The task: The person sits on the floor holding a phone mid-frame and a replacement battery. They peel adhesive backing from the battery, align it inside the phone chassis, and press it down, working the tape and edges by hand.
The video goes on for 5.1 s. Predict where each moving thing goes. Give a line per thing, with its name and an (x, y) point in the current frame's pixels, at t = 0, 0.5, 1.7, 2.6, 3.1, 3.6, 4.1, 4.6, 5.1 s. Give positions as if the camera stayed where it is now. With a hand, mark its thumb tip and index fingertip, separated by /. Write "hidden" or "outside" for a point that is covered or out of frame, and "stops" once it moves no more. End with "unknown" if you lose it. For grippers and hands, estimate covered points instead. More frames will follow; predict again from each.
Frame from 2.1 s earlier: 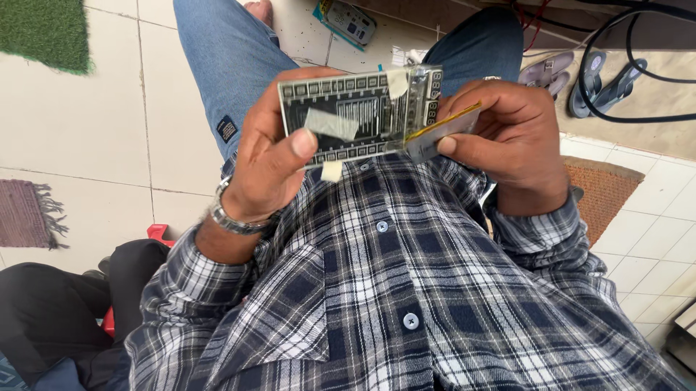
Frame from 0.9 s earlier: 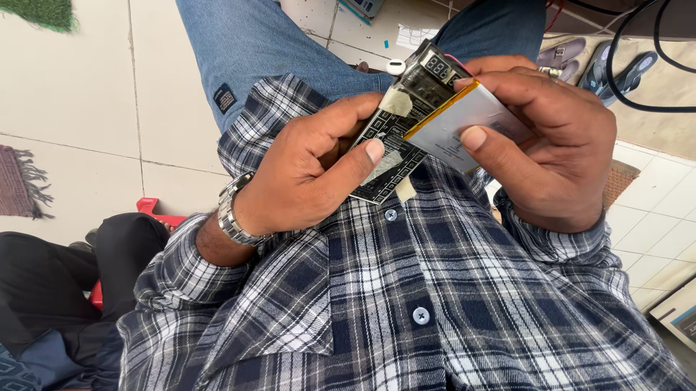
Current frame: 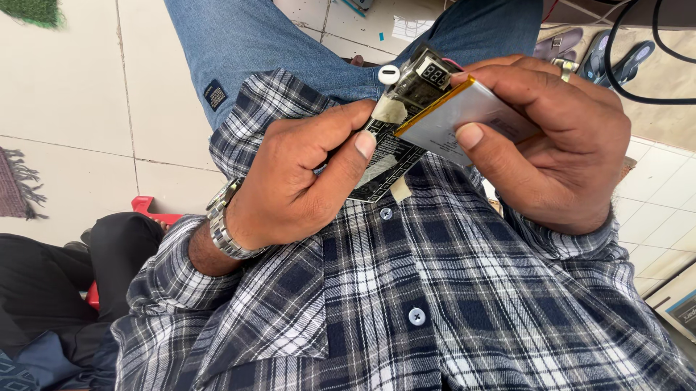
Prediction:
black battery tester board with digital display: (396, 127) (397, 129) (387, 124) (397, 100) (396, 105) (382, 99) (361, 52) (370, 72) (355, 38)
silver phone battery with yellow edges: (462, 122) (451, 115) (435, 111) (422, 136) (423, 135) (446, 125) (439, 145) (433, 147) (428, 116)
left hand: (368, 139)/(386, 110) (364, 132)/(382, 116) (350, 121)/(364, 117) (351, 128)/(367, 113) (352, 133)/(368, 114) (338, 123)/(355, 88) (322, 98)/(333, 50) (324, 97)/(337, 49) (327, 90)/(321, 28)
right hand: (465, 125)/(469, 76) (454, 118)/(464, 67) (453, 125)/(477, 68) (467, 145)/(475, 116) (467, 146)/(477, 113) (487, 136)/(499, 87) (433, 162)/(424, 147) (441, 168)/(439, 101) (435, 123)/(428, 97)

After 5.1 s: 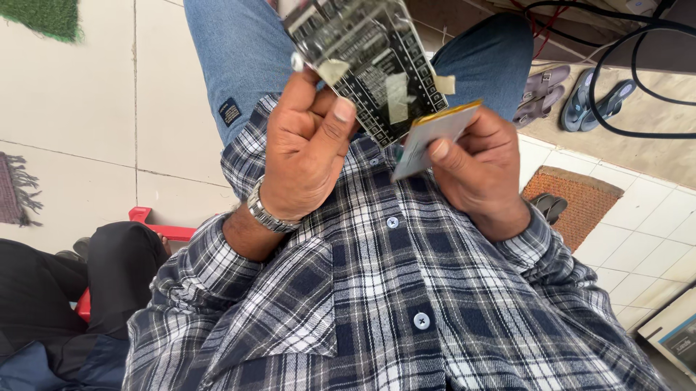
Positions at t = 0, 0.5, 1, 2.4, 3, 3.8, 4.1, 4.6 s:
black battery tester board with digital display: (372, 67) (410, 168) (381, 141) (374, 144) (376, 145) (371, 158) (364, 157) (361, 147)
silver phone battery with yellow edges: (435, 138) (464, 88) (514, 140) (476, 160) (479, 162) (491, 175) (480, 171) (471, 146)
left hand: (345, 111)/(342, 56) (366, 152)/(414, 115) (376, 161)/(380, 123) (394, 174)/(367, 125) (395, 176)/(369, 122) (389, 189)/(377, 134) (389, 188)/(371, 138) (385, 175)/(370, 120)
right hand: (441, 145)/(435, 121) (474, 104)/(473, 87) (511, 163)/(530, 98) (479, 174)/(487, 120) (484, 176)/(492, 123) (494, 188)/(546, 129) (489, 189)/(517, 150) (482, 153)/(506, 121)

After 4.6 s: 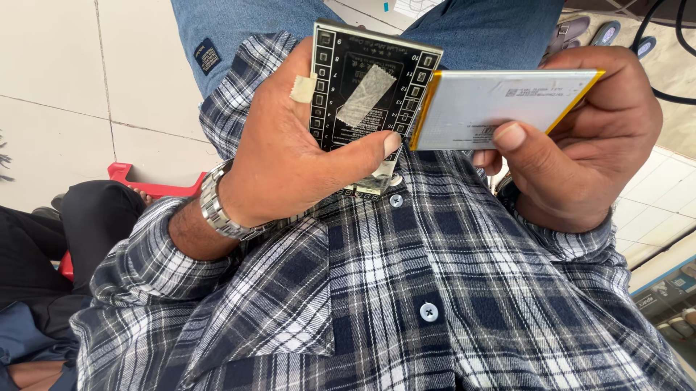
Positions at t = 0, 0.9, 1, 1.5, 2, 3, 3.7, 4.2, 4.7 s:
silver phone battery with yellow edges: (498, 110) (503, 125) (495, 127) (489, 132) (487, 130) (487, 136) (479, 127) (485, 107) (499, 123)
left hand: (392, 144)/(377, 72) (380, 153)/(362, 64) (381, 152)/(362, 64) (381, 155)/(354, 77) (380, 154)/(355, 72) (385, 159)/(355, 81) (385, 146)/(351, 57) (381, 140)/(353, 61) (381, 158)/(358, 79)
right hand: (512, 119)/(545, 78) (520, 136)/(542, 97) (512, 139)/(534, 101) (503, 146)/(526, 104) (500, 145)/(523, 104) (501, 150)/(531, 109) (462, 161)/(489, 94) (479, 142)/(475, 76) (493, 155)/(498, 95)

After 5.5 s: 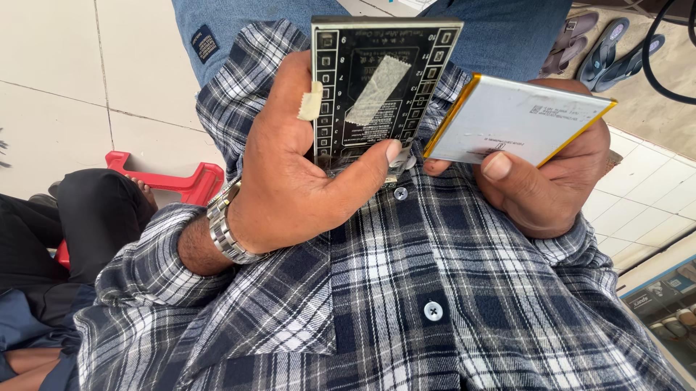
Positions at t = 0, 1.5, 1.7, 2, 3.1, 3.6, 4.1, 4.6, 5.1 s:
black battery tester board with digital display: (373, 102) (419, 246) (423, 251) (425, 251) (374, 124) (376, 119) (398, 132) (404, 133) (396, 145)
silver phone battery with yellow edges: (514, 122) (571, 207) (576, 209) (578, 209) (523, 248) (523, 266) (528, 232) (534, 158) (503, 89)
left hand: (391, 151)/(371, 75) (413, 243)/(387, 185) (415, 249)/(393, 191) (415, 256)/(394, 194) (388, 173)/(389, 143) (389, 165)/(386, 129) (359, 134)/(382, 93) (345, 124)/(395, 76) (355, 118)/(388, 54)
right hand: (496, 158)/(514, 93) (521, 226)/(546, 181) (523, 224)/(550, 180) (525, 222)/(551, 178) (527, 263)/(531, 223) (527, 275)/(520, 253) (574, 261)/(532, 215) (528, 168)/(561, 121) (494, 142)/(561, 68)

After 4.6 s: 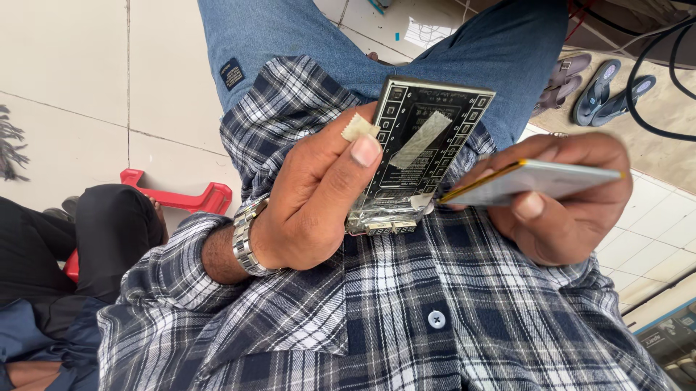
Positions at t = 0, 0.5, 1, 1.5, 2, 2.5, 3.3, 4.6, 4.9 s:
black battery tester board with digital display: (415, 156) (409, 166) (413, 158) (422, 167) (420, 168) (416, 156) (424, 116) (437, 111) (436, 116)
silver phone battery with yellow edges: (530, 182) (501, 122) (508, 119) (507, 115) (505, 116) (503, 101) (487, 41) (507, 21) (507, 26)
left hand: (365, 147)/(408, 108) (376, 141)/(404, 90) (408, 172)/(415, 86) (409, 159)/(415, 98) (400, 147)/(408, 104) (389, 127)/(392, 64) (398, 76)/(414, 25) (411, 80)/(415, 35) (408, 86)/(413, 42)
right hand: (525, 191)/(552, 150) (494, 167)/(550, 106) (496, 170)/(561, 105) (499, 169)/(568, 105) (491, 173)/(566, 118) (485, 146)/(610, 56) (493, 89)/(472, 62) (487, 65)/(482, 56) (476, 73)/(476, 54)

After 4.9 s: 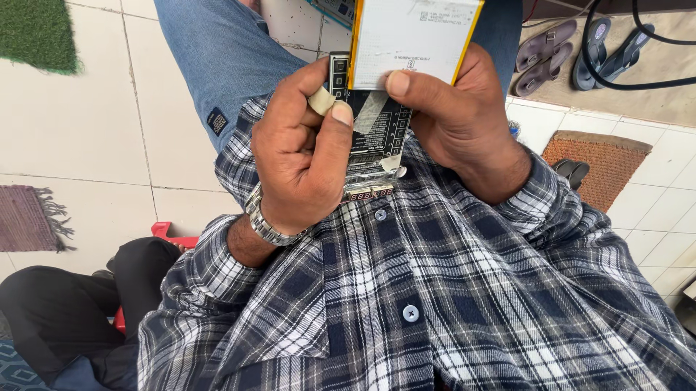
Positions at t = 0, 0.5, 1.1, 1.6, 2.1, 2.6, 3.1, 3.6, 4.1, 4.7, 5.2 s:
silver phone battery with yellow edges: (413, 38) (414, 58) (411, 60) (407, 66) (401, 60) (406, 59) (407, 59) (406, 58) (408, 59) (420, 67) (439, 80)
left hand: (340, 108)/(334, 71) (339, 124)/(339, 85) (328, 114)/(302, 57) (333, 105)/(318, 58) (330, 98)/(313, 49) (333, 95)/(317, 50) (334, 99)/(317, 50) (326, 101)/(314, 50) (328, 100)/(315, 45) (334, 113)/(312, 60) (337, 120)/(315, 71)
right hand: (399, 83)/(395, 67) (393, 96)/(390, 86) (394, 97)/(390, 82) (395, 94)/(390, 82) (396, 86)/(387, 77) (396, 86)/(388, 74) (396, 85)/(389, 73) (396, 86)/(389, 68) (395, 89)/(391, 75) (405, 103)/(404, 80) (419, 119)/(422, 88)

